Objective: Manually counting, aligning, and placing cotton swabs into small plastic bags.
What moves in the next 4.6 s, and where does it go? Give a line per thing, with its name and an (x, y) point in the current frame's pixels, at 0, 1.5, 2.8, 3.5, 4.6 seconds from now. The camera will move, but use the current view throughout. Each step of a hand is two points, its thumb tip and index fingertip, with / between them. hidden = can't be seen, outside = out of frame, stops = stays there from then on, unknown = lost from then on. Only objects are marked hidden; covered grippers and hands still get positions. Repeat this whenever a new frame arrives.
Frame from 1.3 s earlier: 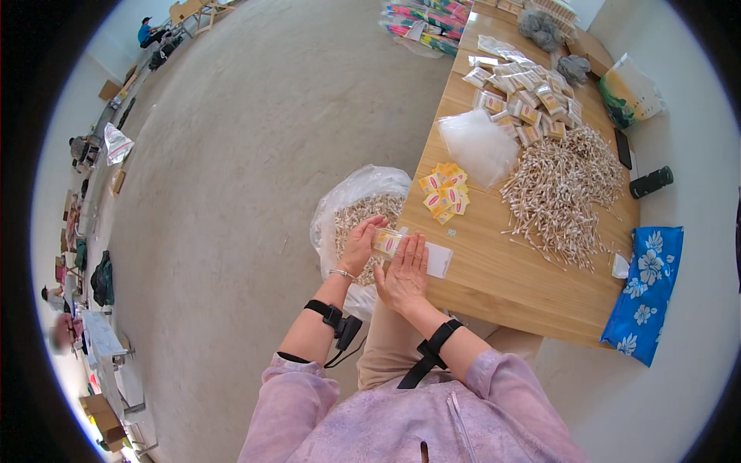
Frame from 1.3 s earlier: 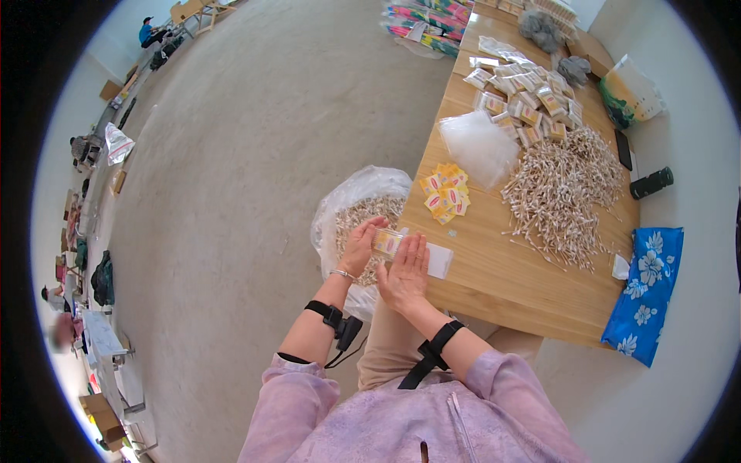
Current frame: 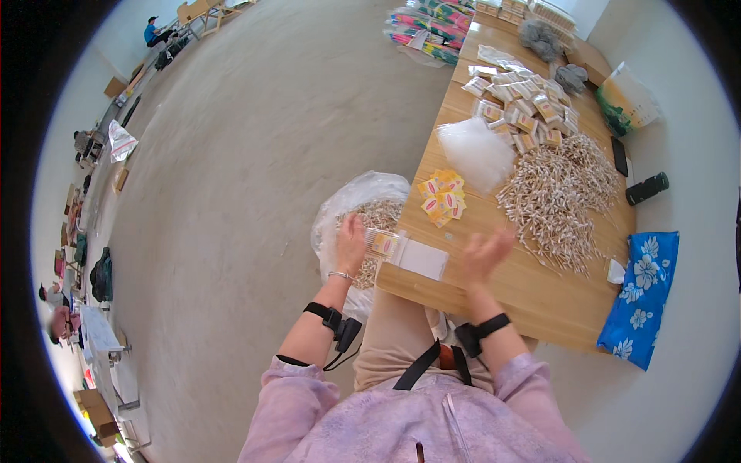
small bunch of cotton swabs: hidden hidden (491, 282) (484, 274) (481, 271)
left hand: (364, 223)/(364, 217) (481, 262)/(493, 245) (476, 278)/(477, 275) (477, 269)/(487, 252) (474, 265)/(482, 255)
right hand: (478, 234)/(501, 222) (533, 267)/(547, 252) (514, 271)/(516, 268) (501, 257)/(504, 245) (491, 263)/(492, 260)

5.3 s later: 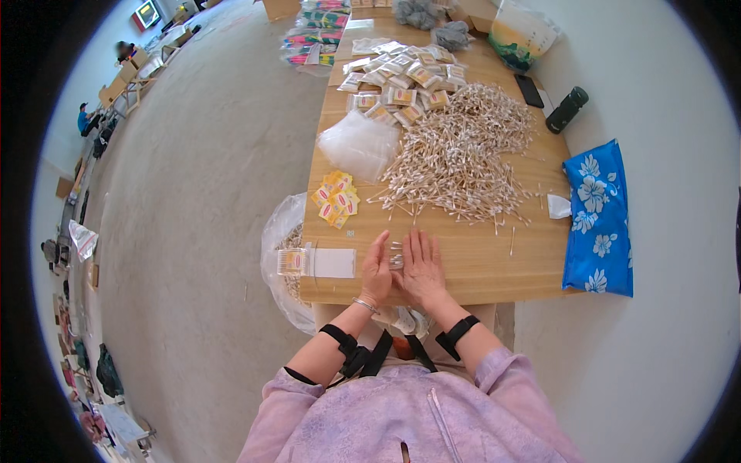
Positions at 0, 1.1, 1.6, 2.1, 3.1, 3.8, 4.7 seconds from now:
left hand: (386, 254)/(387, 233) (381, 241)/(383, 226) stops
right hand: (392, 274)/(407, 237) (423, 247)/(432, 226) (405, 250)/(405, 231) (423, 240)/(422, 223) (423, 217)/(428, 216) (415, 238)/(411, 234) (399, 247)/(396, 231)

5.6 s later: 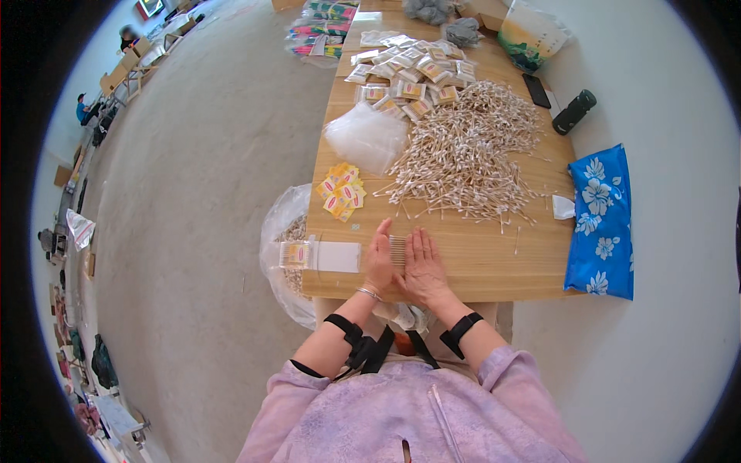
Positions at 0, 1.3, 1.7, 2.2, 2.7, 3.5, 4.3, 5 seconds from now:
small bunch of cotton swabs: (401, 251) (398, 249) (398, 249) (400, 249) (399, 249) (401, 251) (397, 253) (361, 250)
left hand: (383, 233)/(389, 220) (404, 288)/(398, 258) (404, 284)/(397, 254) (405, 277)/(396, 248) (406, 274)/(395, 245) (398, 267)/(395, 238) (386, 245)/(382, 227) (344, 235)/(352, 223)
right hand: (393, 275)/(412, 235) (392, 277)/(412, 233) (400, 275)/(413, 233) (400, 275)/(413, 233) (399, 274)/(413, 234) (394, 275)/(412, 234) (388, 284)/(409, 242) (355, 273)/(372, 239)

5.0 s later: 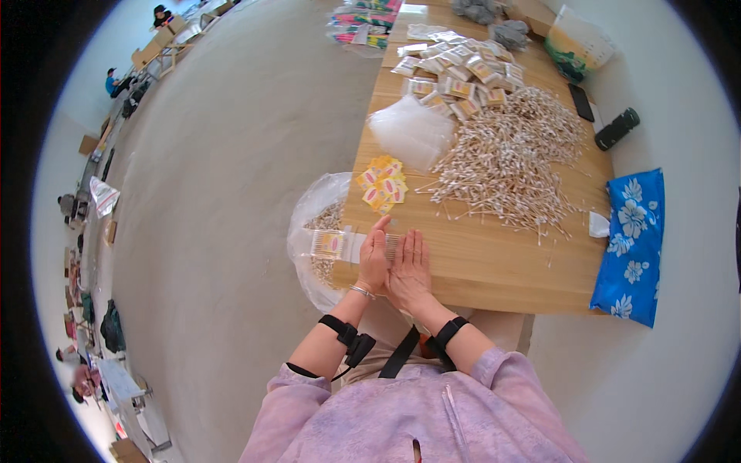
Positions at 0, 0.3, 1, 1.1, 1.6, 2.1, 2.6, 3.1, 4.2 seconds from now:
small bunch of cotton swabs: (394, 247) (383, 250) (372, 248) (365, 250) (354, 246) (357, 248) hidden hidden hidden
left hand: (379, 230)/(387, 218) (368, 234)/(376, 222) (334, 234)/(327, 215) (326, 235)/(317, 218) (323, 233)/(332, 222) (307, 228)/(326, 219) (314, 229)/(331, 220) (311, 229)/(325, 217) (441, 204)/(444, 181)
right hand: (385, 269)/(405, 236) (377, 272)/(395, 238) (366, 275)/(386, 238) (360, 275)/(379, 238) (344, 274)/(364, 237) (369, 246)/(385, 217) (348, 242)/(355, 216) (347, 243)/(354, 220) (485, 239)/(497, 225)

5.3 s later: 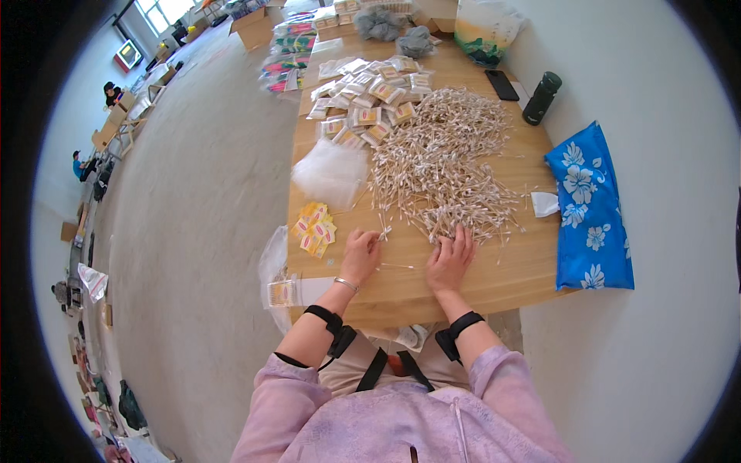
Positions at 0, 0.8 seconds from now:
small bunch of cotton swabs: (383, 235) (386, 268)
left hand: (379, 243)/(376, 233) (378, 274)/(379, 267)
right hand: (438, 248)/(441, 239) (391, 259)/(398, 248)

